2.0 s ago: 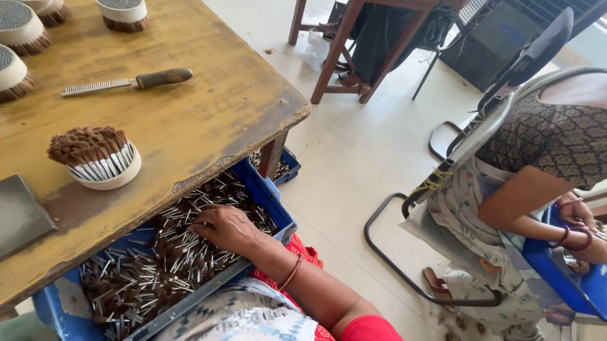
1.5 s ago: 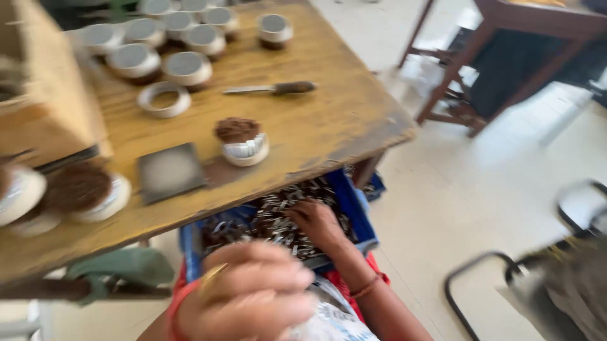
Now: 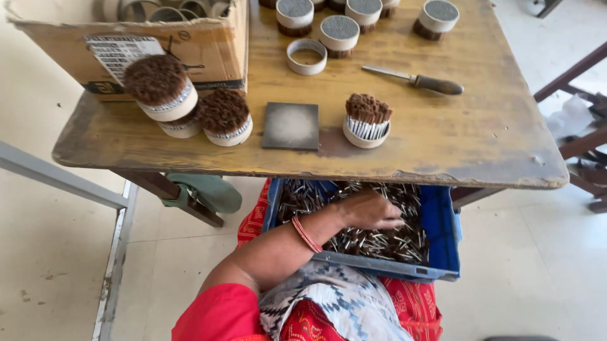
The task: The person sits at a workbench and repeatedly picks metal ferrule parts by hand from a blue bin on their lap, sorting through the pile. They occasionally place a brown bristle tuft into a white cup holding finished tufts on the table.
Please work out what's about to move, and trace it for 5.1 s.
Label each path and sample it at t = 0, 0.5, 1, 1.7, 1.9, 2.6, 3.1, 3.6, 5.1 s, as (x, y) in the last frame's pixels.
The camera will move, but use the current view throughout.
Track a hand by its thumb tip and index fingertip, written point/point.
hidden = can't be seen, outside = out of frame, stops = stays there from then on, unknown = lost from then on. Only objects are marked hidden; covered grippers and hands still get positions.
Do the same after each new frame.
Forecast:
bunch of brown bristle tufts with metal ferrules: hidden hidden hidden hidden hidden (382, 204) (389, 201) (394, 201) (379, 200)
left hand: (402, 225)/(382, 220) (396, 208)/(378, 205) (366, 196)/(359, 172) (364, 251)/(371, 203) (363, 233)/(361, 216) (393, 190)/(387, 197) (399, 208)/(395, 204) (402, 219)/(397, 197) (388, 184)/(390, 190)

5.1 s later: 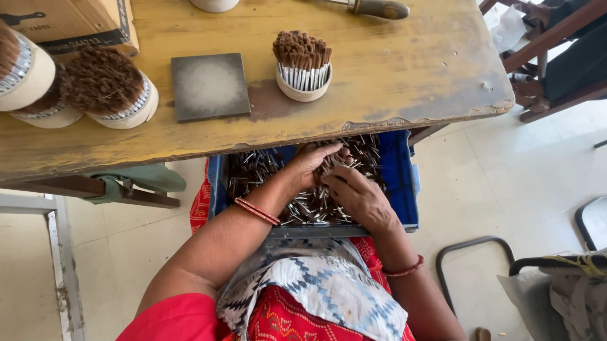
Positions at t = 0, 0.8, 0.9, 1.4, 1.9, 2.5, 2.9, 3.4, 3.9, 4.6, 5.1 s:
left hand: (340, 144)/(343, 151) (349, 171)/(348, 164) (351, 160)/(351, 163) (350, 177)/(353, 162) (342, 145)/(346, 150) (347, 144)/(355, 153) (353, 175)/(351, 157) (350, 165)/(356, 155) (343, 167)/(346, 155) (354, 168)/(351, 157) (353, 170)/(348, 160)
right hand: (335, 190)/(327, 179) (357, 169)/(354, 159) (363, 167)/(361, 159) (334, 185)/(341, 152) (356, 174)/(344, 157) (346, 180)/(345, 166) (353, 168)/(357, 150) (332, 185)/(343, 150) (344, 171)/(344, 156) (359, 167)/(361, 156) (359, 163)/(356, 155)

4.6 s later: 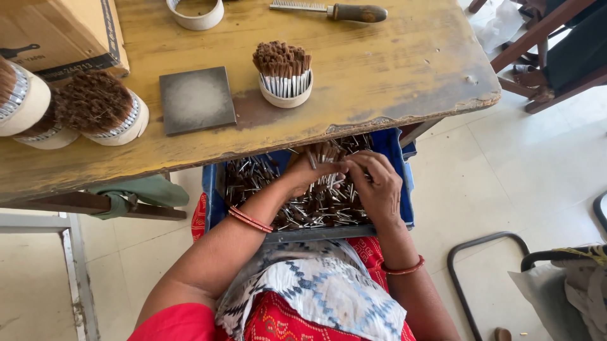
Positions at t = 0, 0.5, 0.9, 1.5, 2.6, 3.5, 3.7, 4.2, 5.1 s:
bunch of brown bristle tufts with metal ferrules: (323, 158) (328, 163) (323, 156) (323, 159) (324, 162) (328, 164) (325, 160) (331, 170) (327, 157)
left hand: (344, 169)/(341, 159) (342, 172)/(338, 162) (340, 157)/(341, 152) (336, 150)/(341, 153) (333, 176)/(335, 159) (338, 156)/(341, 154) (332, 149)/(334, 147) (346, 173)/(350, 159) (342, 165)/(342, 152)
right hand: (346, 167)/(348, 157) (346, 164)/(343, 156) (340, 169)/(338, 158) (342, 168)/(336, 156) (328, 176)/(332, 155) (348, 166)/(349, 158) (340, 175)/(334, 165) (347, 169)/(350, 151) (343, 170)/(345, 161)

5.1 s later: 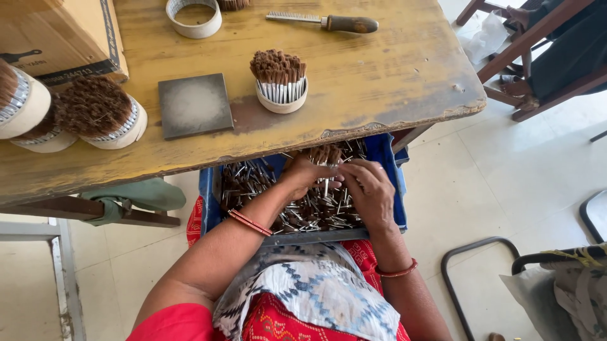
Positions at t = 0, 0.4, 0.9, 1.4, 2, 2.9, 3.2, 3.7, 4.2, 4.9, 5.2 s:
bunch of brown bristle tufts with metal ferrules: (325, 163) (321, 163) (331, 175) (340, 177) (343, 176) (336, 164) (331, 168) (332, 181) (329, 172) (337, 170) (331, 171)
left hand: (340, 170)/(340, 158) (331, 159)/(333, 157) (345, 190)/(352, 172) (350, 188)/(354, 155) (348, 193)/(361, 151) (346, 176)/(346, 166) (342, 163)/(344, 160) (345, 190)/(349, 176) (335, 160)/(341, 158) (332, 178)/(337, 163) (341, 174)/(345, 168)
right hand: (341, 175)/(343, 166) (336, 189)/(326, 173) (322, 197)/(328, 153) (349, 171)/(348, 166) (352, 168)/(349, 165) (350, 170)/(353, 159) (351, 171)/(354, 165) (321, 201)/(325, 154) (324, 190)/(319, 183) (335, 181)/(336, 170) (343, 181)/(344, 172)

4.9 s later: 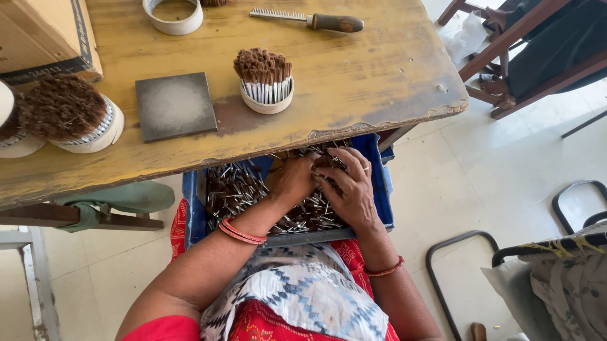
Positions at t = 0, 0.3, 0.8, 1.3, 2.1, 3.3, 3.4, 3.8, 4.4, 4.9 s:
bunch of brown bristle tufts with metal ferrules: (323, 168) (318, 169) (324, 170) (327, 170) (251, 84) hidden hidden hidden hidden hidden
bunch of brown bristle tufts with metal ferrules: hidden hidden hidden hidden hidden hidden hidden hidden (324, 175) (312, 157)
left hand: (319, 175)/(323, 160) (328, 171)/(332, 165) (335, 188)/(340, 169) (342, 190)/(344, 148) (274, 108)/(218, 18) (283, 185)/(275, 142) (298, 176)/(284, 134) (333, 183)/(308, 151) (326, 194)/(323, 178) (322, 166)/(319, 163)
right hand: (322, 178)/(322, 167) (329, 178)/(330, 169) (310, 196)/(323, 151) (314, 174)/(326, 161) (253, 85)/(263, 84) (335, 173)/(340, 171) (337, 174)/(343, 173) (338, 174)/(343, 174) (321, 181)/(324, 155) (315, 168)/(316, 161)

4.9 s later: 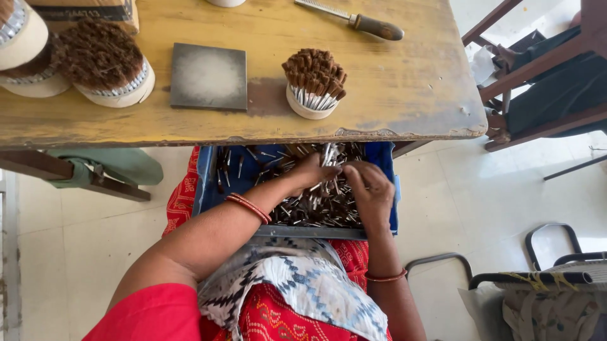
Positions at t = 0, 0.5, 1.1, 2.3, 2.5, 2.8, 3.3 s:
bunch of brown bristle tufts with metal ferrules: (330, 159) (328, 171) (331, 168) (334, 171) (326, 174) (333, 166) (328, 171)
left hand: (339, 170)/(336, 166) (340, 151)/(343, 165) (345, 169)/(346, 165) (343, 188)/(342, 174) (344, 169)/(346, 172) (344, 175)/(342, 165) (343, 157)/(346, 168)
right hand: (338, 173)/(340, 166) (350, 173)/(351, 165) (358, 171)/(358, 162) (341, 179)/(345, 163) (357, 174)/(356, 167) (344, 177)/(346, 167) (353, 176)/(353, 167)

